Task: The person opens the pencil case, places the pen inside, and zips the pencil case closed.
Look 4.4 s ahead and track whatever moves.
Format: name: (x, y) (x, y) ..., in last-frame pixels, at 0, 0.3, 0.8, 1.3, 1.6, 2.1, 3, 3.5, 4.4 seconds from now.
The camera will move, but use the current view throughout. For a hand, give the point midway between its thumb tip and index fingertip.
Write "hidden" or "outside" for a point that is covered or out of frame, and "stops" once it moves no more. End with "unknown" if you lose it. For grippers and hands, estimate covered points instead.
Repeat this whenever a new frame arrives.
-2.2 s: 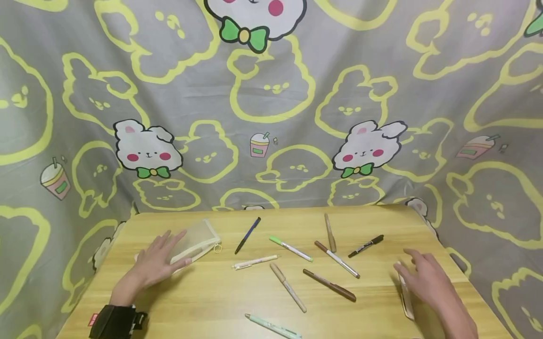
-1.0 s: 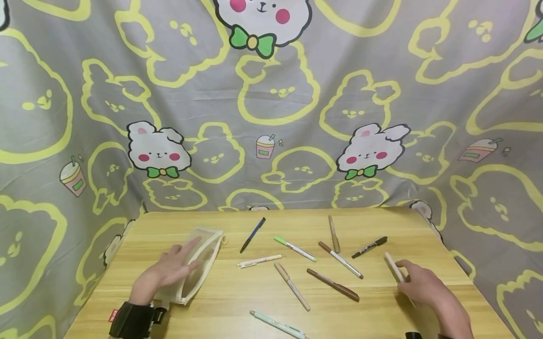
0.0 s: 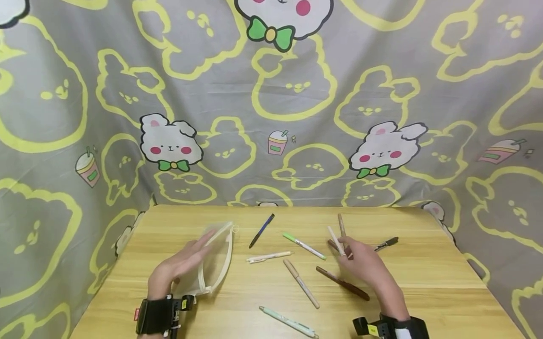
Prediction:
white pen: (341, 249) (330, 251) (319, 255) (296, 253) (279, 251) (248, 252) hidden hidden hidden
right hand: (346, 250) (336, 252) (325, 257) (302, 253) (285, 253) (254, 253) (224, 255) (242, 254) (324, 227)

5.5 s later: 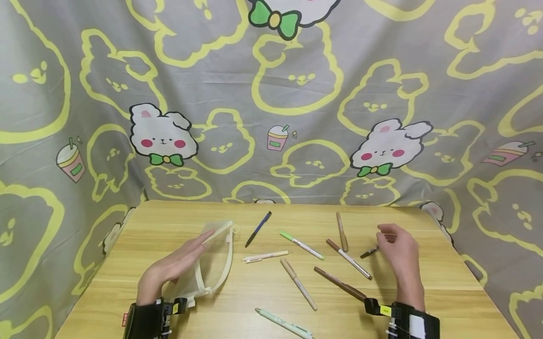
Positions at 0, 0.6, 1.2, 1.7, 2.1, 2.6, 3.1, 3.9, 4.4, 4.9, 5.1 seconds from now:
black pen: (373, 251) (378, 249) (377, 248) (375, 249) (374, 243) (371, 233) (351, 230) (326, 233) (313, 236) (300, 240) (295, 244)
right hand: (385, 232) (384, 248) (380, 252) (381, 252) (382, 246) (377, 234) (356, 227) (330, 230) (317, 234) (304, 240) (298, 243)

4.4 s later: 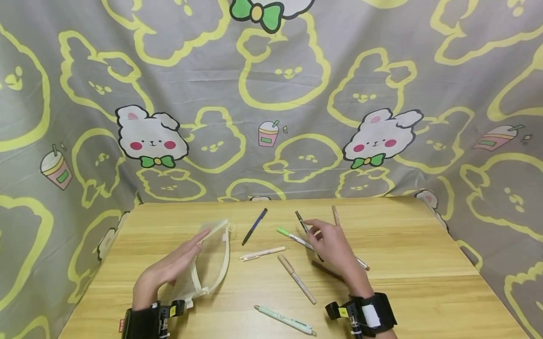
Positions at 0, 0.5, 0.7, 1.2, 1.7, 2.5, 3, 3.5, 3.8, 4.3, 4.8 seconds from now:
black pen: (307, 232) (294, 236) (289, 240) (266, 244) (242, 253) (201, 253) hidden hidden hidden hidden hidden
right hand: (312, 229) (299, 235) (293, 238) (270, 244) (245, 251) (222, 252) (259, 239) (306, 217) (331, 211) (347, 222) (347, 231)

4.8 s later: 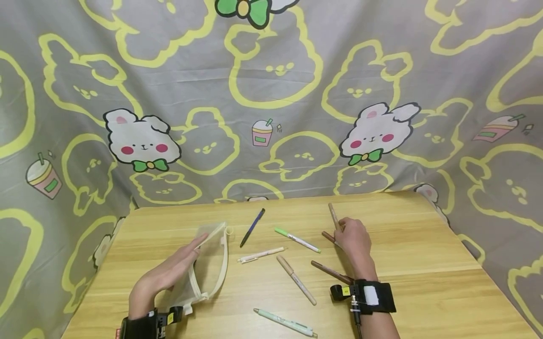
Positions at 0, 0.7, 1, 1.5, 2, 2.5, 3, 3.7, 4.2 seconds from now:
light brown pen: (336, 221) (338, 222) (333, 219) (322, 220) (304, 227) (284, 239) (261, 257) (228, 262) (205, 265)
right hand: (346, 229) (349, 230) (346, 227) (332, 228) (317, 235) (297, 248) (271, 263) (234, 265) (210, 264)

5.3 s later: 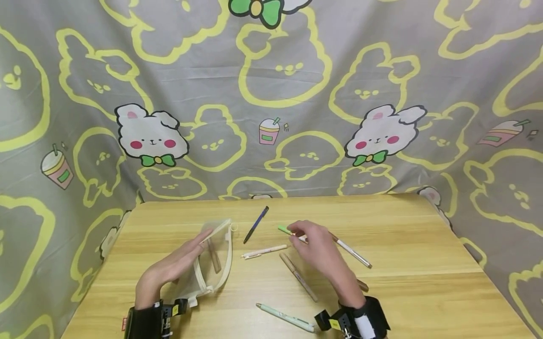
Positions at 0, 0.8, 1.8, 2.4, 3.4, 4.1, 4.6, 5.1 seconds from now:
white marker with brown cap: (350, 250) (350, 250) (346, 247) (343, 240) (307, 240) (290, 246) (282, 249) (270, 252)
right hand: (294, 235) (342, 230) (353, 249) (348, 241) (318, 240) (304, 246) (294, 248) (278, 250)

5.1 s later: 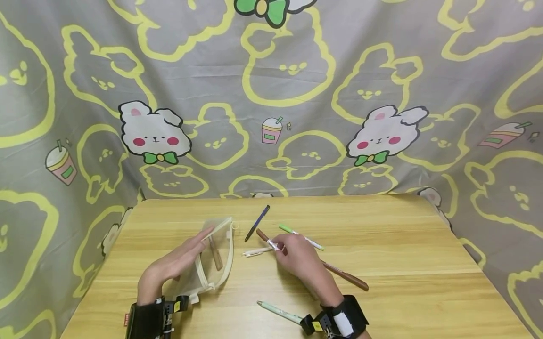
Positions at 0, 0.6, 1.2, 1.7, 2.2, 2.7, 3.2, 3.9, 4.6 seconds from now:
white marker with brown cap: (276, 248) (243, 250) (219, 255) hidden hidden hidden hidden hidden hidden
dark brown pen: (344, 275) (344, 275) (344, 275) (344, 275) (344, 275) (344, 275) (344, 275) (333, 267) (331, 262)
right hand: (279, 248) (247, 250) (221, 247) (227, 245) (276, 238) (301, 240) (328, 254) (341, 267) (341, 266)

